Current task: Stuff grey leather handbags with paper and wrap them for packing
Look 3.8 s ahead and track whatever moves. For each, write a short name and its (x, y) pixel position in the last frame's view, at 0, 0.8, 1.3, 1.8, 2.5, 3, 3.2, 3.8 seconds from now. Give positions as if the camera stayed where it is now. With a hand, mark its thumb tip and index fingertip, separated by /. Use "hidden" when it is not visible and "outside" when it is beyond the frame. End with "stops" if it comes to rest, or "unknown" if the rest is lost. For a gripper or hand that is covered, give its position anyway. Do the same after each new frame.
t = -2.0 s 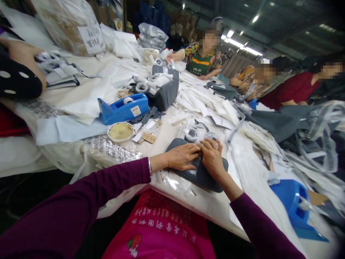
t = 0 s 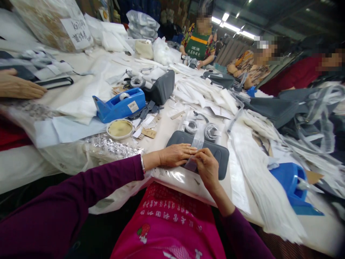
piece of clear tape: hidden hidden hidden hidden (328, 191) (314, 226) (315, 210) (192, 154)
right hand: (195, 157)/(193, 159) (194, 152)/(196, 154) (197, 151)/(197, 152) (319, 185)/(312, 179) (336, 199)/(327, 200) (322, 223)/(317, 229) (313, 212)/(309, 215) (194, 154)/(197, 157)

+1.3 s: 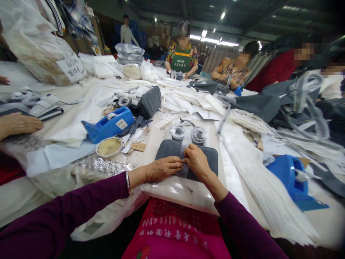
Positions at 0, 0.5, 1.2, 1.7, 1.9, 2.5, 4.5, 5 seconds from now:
grey leather handbag: (187, 158) (187, 158) (187, 158) (187, 158) (187, 158) (187, 158) (183, 165) (181, 167)
translucent wrapping band: (185, 153) (187, 153) (187, 153) (187, 153) (187, 153) (187, 153) (181, 165) (183, 163)
piece of clear tape: hidden hidden (326, 180) (322, 222) (312, 203) (181, 161) hidden hidden
left hand: (176, 173)/(184, 173) (173, 169)/(189, 170) (173, 166)/(188, 168) (173, 169)/(187, 170) (175, 172)/(188, 171) (172, 174)/(184, 173) (167, 166)/(162, 146) (152, 160)/(154, 157)
right hand: (186, 157)/(186, 159) (309, 175)/(303, 169) (335, 188)/(329, 191) (328, 218)/(327, 226) (310, 206)/(308, 210) (183, 161)/(187, 163) (208, 156)/(206, 151) unknown

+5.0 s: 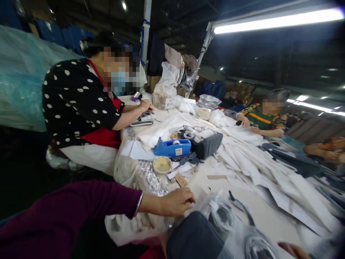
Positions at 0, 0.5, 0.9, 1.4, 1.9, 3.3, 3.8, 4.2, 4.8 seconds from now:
grey leather handbag: (223, 254) (218, 253) outside stops
translucent wrapping band: (230, 251) (233, 251) outside stops
brown hang tag with string: hidden hidden hidden (190, 173) (191, 175) (201, 203) (211, 210) (218, 226) outside
left hand: (191, 206)/(194, 205) (176, 169)/(181, 168) (179, 165)/(185, 165) (184, 174)/(187, 174) (196, 169)/(199, 169) (235, 174)/(224, 169) (238, 176)/(227, 171) (260, 192)/(245, 184) (319, 212)/(299, 206)

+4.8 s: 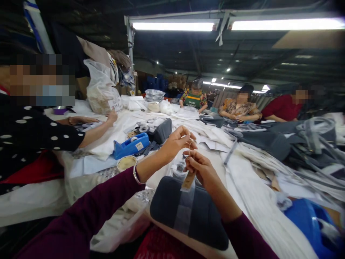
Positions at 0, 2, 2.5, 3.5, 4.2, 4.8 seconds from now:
brown hang tag with string: (189, 180) hidden (198, 157) (197, 159) (206, 154) hidden
left hand: (194, 136)/(190, 138) (196, 154)/(195, 152) (194, 158)/(192, 154) (195, 156)/(197, 157) (199, 160)/(200, 161) (188, 155)/(191, 155)

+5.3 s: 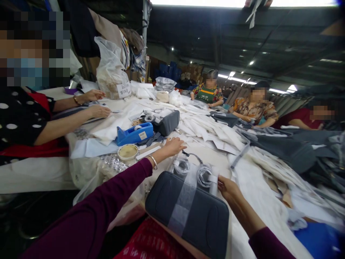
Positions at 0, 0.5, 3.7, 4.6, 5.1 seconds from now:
grey leather handbag: (187, 207) (187, 207) (190, 176) (199, 191) (199, 191)
translucent wrapping band: (183, 205) (184, 204) hidden (198, 189) (197, 189)
white foam paper strip: hidden hidden (236, 133) (268, 237) (242, 216)
left hand: (185, 149)/(183, 146) (171, 182)/(168, 166) (215, 191)/(211, 185) (232, 196)/(219, 188) (232, 195)/(218, 187)
right hand: (216, 178)/(218, 177) (218, 205)/(215, 201) (239, 133)/(238, 130) (252, 200)/(245, 186) (241, 199)/(233, 185)

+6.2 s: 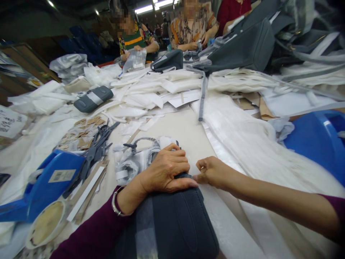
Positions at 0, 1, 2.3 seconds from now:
grey leather handbag: (161, 214) (158, 212) (149, 223)
translucent wrapping band: (145, 224) (147, 219) (140, 231)
white foam paper strip: (222, 216) hidden (208, 195)
left hand: (201, 188)/(184, 178) (206, 193)/(202, 163) (197, 200)/(210, 174)

